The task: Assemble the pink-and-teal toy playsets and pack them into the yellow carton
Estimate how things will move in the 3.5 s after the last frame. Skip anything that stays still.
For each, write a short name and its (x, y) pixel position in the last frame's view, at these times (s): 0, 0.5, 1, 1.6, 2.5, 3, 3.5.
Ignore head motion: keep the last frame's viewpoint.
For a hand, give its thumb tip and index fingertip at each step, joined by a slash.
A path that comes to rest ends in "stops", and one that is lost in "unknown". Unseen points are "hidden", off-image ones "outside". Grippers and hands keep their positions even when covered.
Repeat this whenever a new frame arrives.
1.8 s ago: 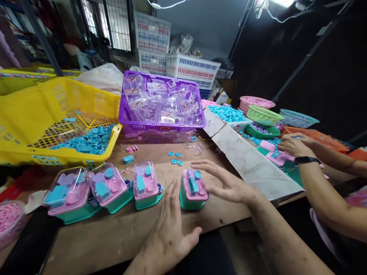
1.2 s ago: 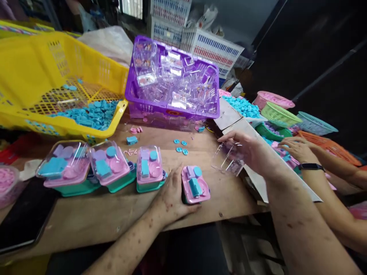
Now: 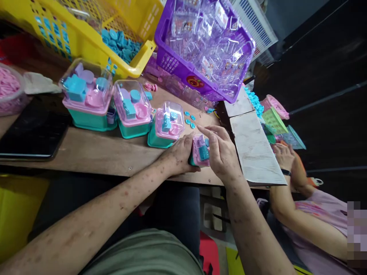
right hand: (211, 137)/(197, 126) (203, 142)/(197, 127) (203, 143)/(196, 129) (202, 141)/(195, 130) (201, 123)/(193, 130) (201, 124)/(197, 138) (195, 122)/(190, 133)

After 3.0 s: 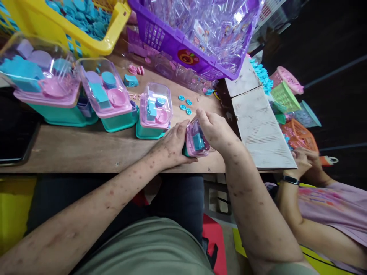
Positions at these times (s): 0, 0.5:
right hand: (194, 108)/(192, 125) (186, 106)/(183, 119)

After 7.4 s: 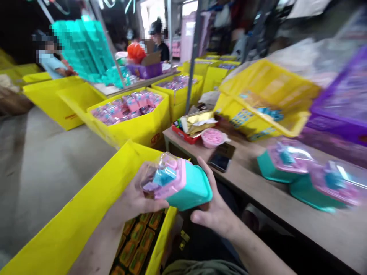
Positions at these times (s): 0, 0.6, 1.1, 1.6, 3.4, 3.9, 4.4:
pink-and-teal toy playset: (178, 183) (255, 206) (265, 211) (260, 211) (135, 210) hidden hidden
right hand: (196, 216)/(201, 161) (277, 233)/(267, 181) (289, 229)/(277, 179) (284, 244)/(281, 179) unknown

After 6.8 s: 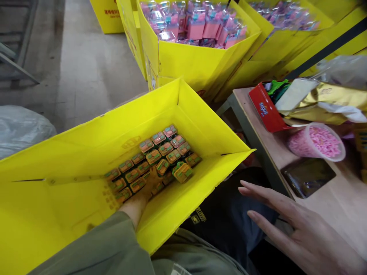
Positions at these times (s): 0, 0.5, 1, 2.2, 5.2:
pink-and-teal toy playset: hidden hidden (228, 164) (307, 238) hidden
right hand: (248, 209)/(240, 185) (258, 209)/(248, 190) (325, 205)/(281, 142) outside/(331, 198) unknown

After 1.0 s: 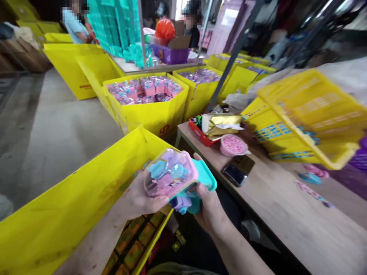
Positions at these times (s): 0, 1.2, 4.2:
pink-and-teal toy playset: (179, 179) (240, 222) hidden
right hand: (200, 183)/(198, 155) (271, 216)/(230, 180) unknown

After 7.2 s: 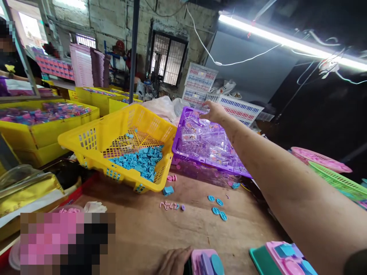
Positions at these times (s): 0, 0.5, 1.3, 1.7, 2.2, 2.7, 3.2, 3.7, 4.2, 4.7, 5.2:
pink-and-teal toy playset: hidden (204, 274) outside outside outside outside outside stops
clear plastic lid: (201, 111) (222, 130) outside outside outside outside outside outside outside outside outside
right hand: (200, 119)/(202, 106) (218, 140)/(216, 131) outside outside/(186, 263) outside/(178, 264) outside/(177, 264) outside/(181, 263) outside/(177, 268) outside/(185, 270) outside/(193, 267) outside/(196, 263)

